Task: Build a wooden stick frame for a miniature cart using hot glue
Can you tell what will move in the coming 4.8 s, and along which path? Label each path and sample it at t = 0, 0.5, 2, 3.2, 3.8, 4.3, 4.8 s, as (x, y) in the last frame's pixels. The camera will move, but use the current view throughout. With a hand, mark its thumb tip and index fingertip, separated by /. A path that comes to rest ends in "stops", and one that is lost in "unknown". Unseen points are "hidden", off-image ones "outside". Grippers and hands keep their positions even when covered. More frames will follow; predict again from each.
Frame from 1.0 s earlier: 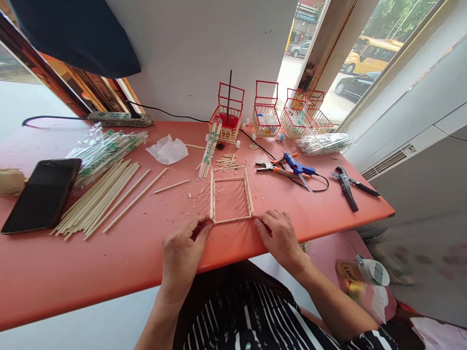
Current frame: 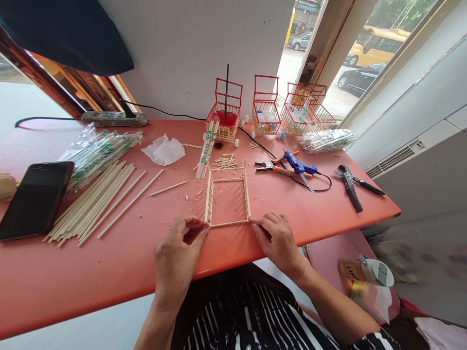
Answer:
short wooden stick: (168, 189) (168, 189) (168, 189) (162, 186) (163, 182) stops
blue hot glue gun: (297, 164) (297, 164) (297, 164) (297, 164) (297, 164) (296, 164) (327, 152)
left hand: (207, 226)/(199, 225) (207, 226)/(207, 224) (204, 231)/(210, 229) (164, 187)/(165, 183) (163, 183)/(164, 182) (163, 183)/(163, 183) (166, 182)/(165, 179)
right hand: (256, 223)/(250, 224) (257, 221)/(252, 222) (256, 224)/(249, 222) (286, 208)/(279, 210) (312, 169)/(308, 159) (302, 171)/(297, 162) (315, 160)/(309, 158)

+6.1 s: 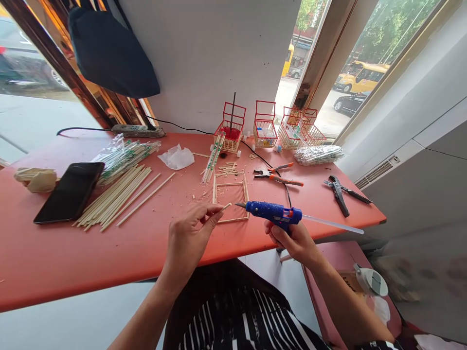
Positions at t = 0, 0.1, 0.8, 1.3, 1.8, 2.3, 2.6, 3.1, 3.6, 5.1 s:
right hand: (271, 225)/(267, 231) (271, 225)/(266, 232) (267, 226)/(269, 237) stops

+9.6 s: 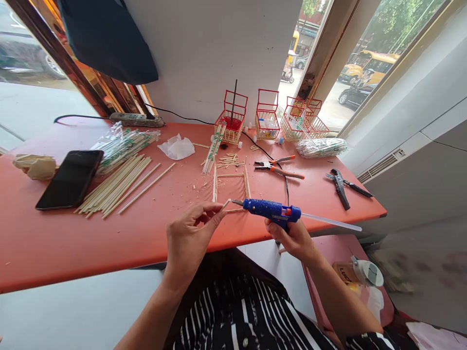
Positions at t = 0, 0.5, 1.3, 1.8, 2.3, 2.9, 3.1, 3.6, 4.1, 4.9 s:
short wooden stick: (225, 206) (226, 207) (216, 213) (229, 211) (237, 219) (230, 203) stops
blue hot glue gun: (273, 211) (273, 209) (291, 162) stops
left hand: (225, 211)/(221, 208) (227, 212)/(223, 210) (219, 213)/(215, 208) (230, 210)/(227, 208) (239, 217)/(237, 219) (212, 213)/(206, 209) (213, 210)/(207, 204) (215, 208)/(209, 203) (214, 208)/(208, 204) (214, 208)/(211, 207)
right hand: (269, 222)/(271, 232) (268, 220)/(270, 229) (298, 171)/(293, 160) (298, 172)/(292, 161) (238, 236)/(242, 224) (240, 203)/(243, 206) (239, 202)/(242, 205) (236, 204)/(241, 205) stops

